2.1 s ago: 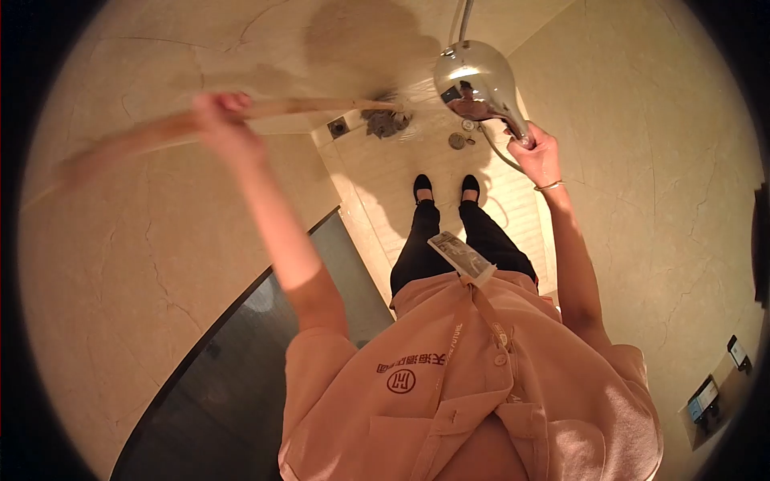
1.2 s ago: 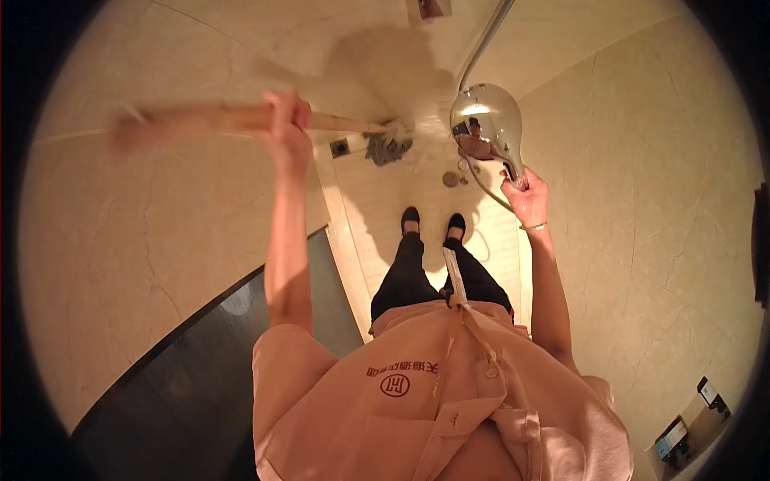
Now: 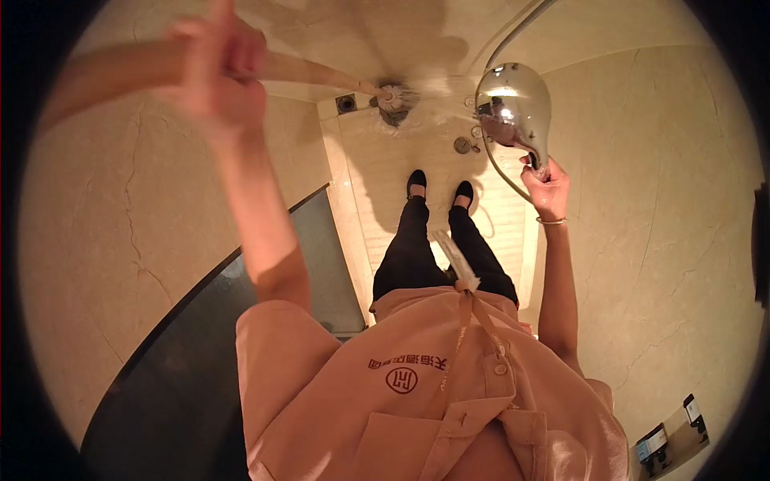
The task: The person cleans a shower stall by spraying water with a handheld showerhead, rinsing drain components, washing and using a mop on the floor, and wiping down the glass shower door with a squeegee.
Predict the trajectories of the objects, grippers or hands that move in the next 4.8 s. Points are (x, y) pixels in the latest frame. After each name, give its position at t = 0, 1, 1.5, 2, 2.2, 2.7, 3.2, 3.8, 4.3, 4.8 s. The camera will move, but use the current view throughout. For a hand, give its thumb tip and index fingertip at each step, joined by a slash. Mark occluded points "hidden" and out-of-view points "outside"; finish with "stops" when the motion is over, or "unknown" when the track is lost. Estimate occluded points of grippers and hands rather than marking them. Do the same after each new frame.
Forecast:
wooden-handled gray string mop: (307, 72) (225, 247) (264, 150) (336, 107) (344, 85) (328, 160) (342, 209) (398, 164) (404, 135) (404, 139)
chrome handheld showerhead: (516, 111) (511, 111) (511, 111) (510, 113) (526, 111) (524, 109) (527, 117) (532, 133) (539, 145) (537, 134)
right hand: (524, 170)/(523, 162) (526, 174)/(524, 165) (525, 173)/(524, 166) (523, 172)/(528, 175) (530, 171)/(532, 171) (535, 166)/(533, 161) (542, 170)/(540, 164) (536, 166)/(539, 169) (534, 183)/(533, 180) (524, 179)/(525, 176)

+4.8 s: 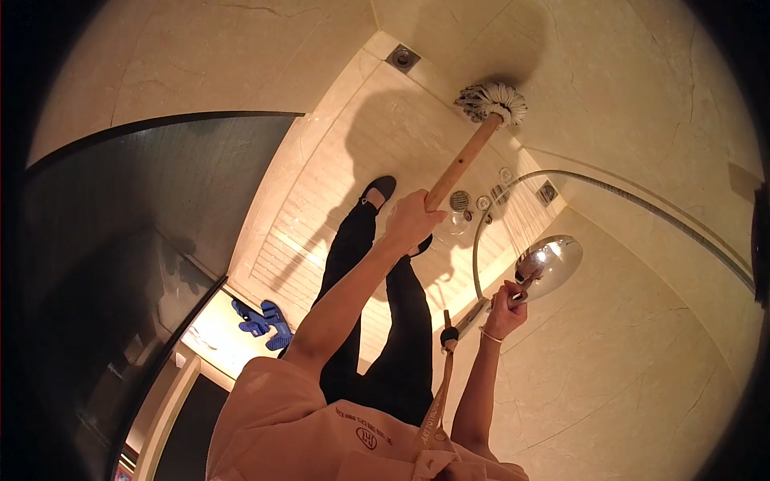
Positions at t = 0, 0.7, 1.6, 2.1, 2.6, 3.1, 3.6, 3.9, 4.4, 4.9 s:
wooden-handled gray string mop: (454, 174) (439, 194) (403, 204) (388, 191) (404, 136) (413, 144) (419, 138) (412, 141) (418, 142) (421, 141)
chrome handheld showerhead: (544, 268) (408, 243) (425, 249) (428, 218) (377, 136) (388, 124) (390, 115) (379, 125) (387, 122) (386, 126)
left hand: (444, 214)/(425, 211) (431, 248)/(416, 248) (390, 252)/(381, 260) (368, 232)/(363, 209) (395, 156)/(397, 167) (399, 138)/(401, 149) (403, 127)/(405, 139) (394, 135)/(399, 147) (402, 132)/(404, 143) (400, 138)/(403, 149)
right hand: (504, 287)/(507, 286) (448, 282)/(449, 265) (463, 279)/(463, 266) (442, 258)/(449, 242) (411, 184)/(410, 168) (418, 119)/(424, 105) (410, 107)/(418, 106) (409, 93)/(415, 77) (415, 119)/(419, 116) (426, 110)/(439, 99)

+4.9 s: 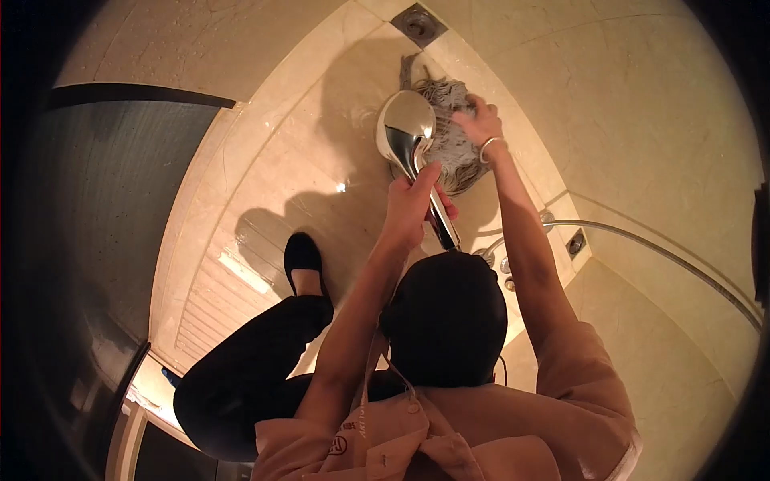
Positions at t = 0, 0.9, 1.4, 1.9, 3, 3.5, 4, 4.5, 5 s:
wooden-handled gray string mop: (452, 168) (468, 212) (446, 151) (442, 163) (438, 173) (460, 178) (460, 188) (446, 184) (447, 174)
chrome handheld showerhead: (408, 135) (392, 165) (398, 114) (397, 130) (393, 143) (397, 143) (404, 148) (383, 154) (394, 132)
left hand: (436, 164)/(438, 186) (439, 196)/(445, 218) (433, 143)/(433, 165) (426, 160)/(431, 185) (425, 171)/(428, 193) (435, 180)/(436, 209) (435, 188)/(438, 214) (418, 182)/(423, 207) (425, 163)/(429, 182)
right hand: (453, 114)/(469, 100) (445, 130)/(445, 108) (433, 104)/(439, 104) (454, 115)/(465, 97) (459, 85)/(464, 82) (424, 177)/(414, 175) (427, 212)/(410, 220) (441, 97)/(458, 79) (430, 147)/(440, 146)

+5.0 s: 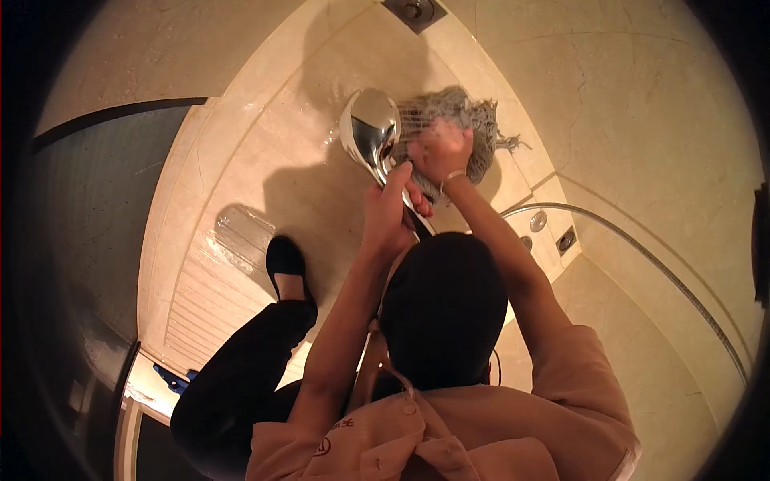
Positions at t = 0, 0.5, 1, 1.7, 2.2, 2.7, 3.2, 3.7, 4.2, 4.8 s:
wooden-handled gray string mop: (431, 178) (438, 186) (443, 181) (463, 159) (449, 186) (405, 210) (414, 191) (426, 283) outside hidden
chrome handheld showerhead: (372, 133) (370, 146) (373, 145) (379, 120) (372, 156) (367, 144) (212, 250) (157, 231) (332, 471) (194, 423)
left hand: (405, 168)/(409, 189) (406, 176)/(410, 197) (414, 178)/(415, 203) (414, 158)/(414, 180) (412, 184)/(422, 204) (403, 237)/(392, 246) (414, 250)/(410, 258) (432, 314)/(421, 298) outside unknown
right hand: (414, 144)/(424, 143) (426, 108)/(436, 87) (461, 74)/(475, 72) (395, 128)/(413, 107) (493, 137)/(524, 124) (413, 231)/(420, 219) (295, 248)/(286, 227) (287, 242)/(277, 204) (502, 477)/(519, 473) (252, 433)/(242, 415)

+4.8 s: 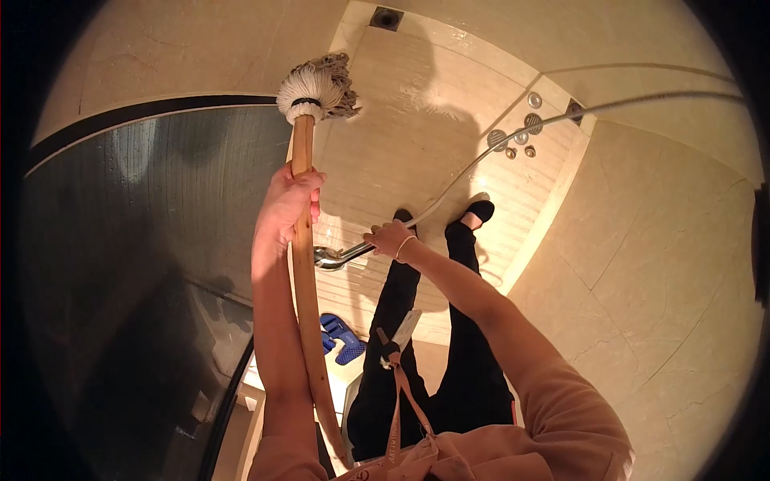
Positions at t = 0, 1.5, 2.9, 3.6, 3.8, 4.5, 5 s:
wooden-handled gray string mop: (302, 162) (256, 295) hidden hidden hidden hidden hidden
chrome handheld showerhead: (332, 257) (398, 202) (617, 166) hidden hidden hidden hidden
left hand: (324, 174)/(317, 176) (224, 454)/(228, 427) unknown
right hand: (377, 254)/(369, 239) (478, 255)/(479, 229) (543, 400)/(568, 382) (607, 459)/(618, 433) outside/(614, 473) (652, 469)/(657, 442) outside/(664, 470)

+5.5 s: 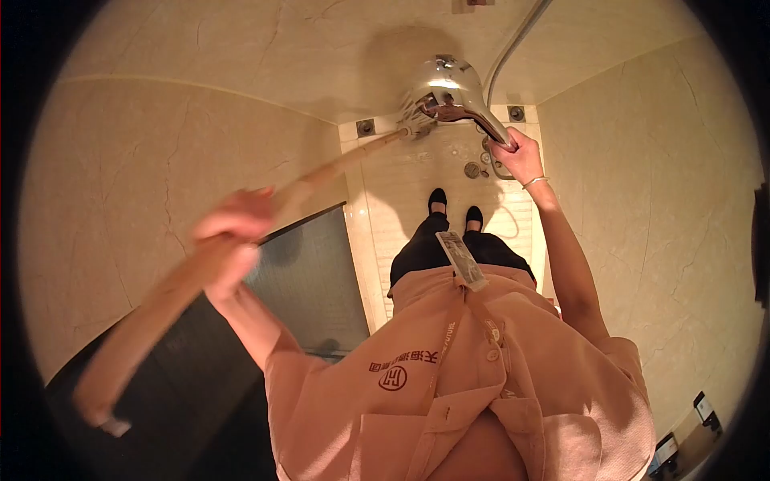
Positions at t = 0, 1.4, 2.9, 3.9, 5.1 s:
wooden-handled gray string mop: (313, 182) (329, 205) (279, 69) (287, 57) (295, 65)
chrome handheld showerhead: (452, 95) (424, 90) outside (399, 8) (368, 156)
left hand: (255, 258)/(254, 224) (358, 223)/(352, 220) (297, 89)/(292, 86) (376, 107)/(343, 104) (396, 176)/(397, 182)
right hand: (492, 144)/(503, 146) (440, 152)/(447, 153) (396, 24)/(414, 31) (422, 83)/(431, 92) (250, 27)/(268, 9)

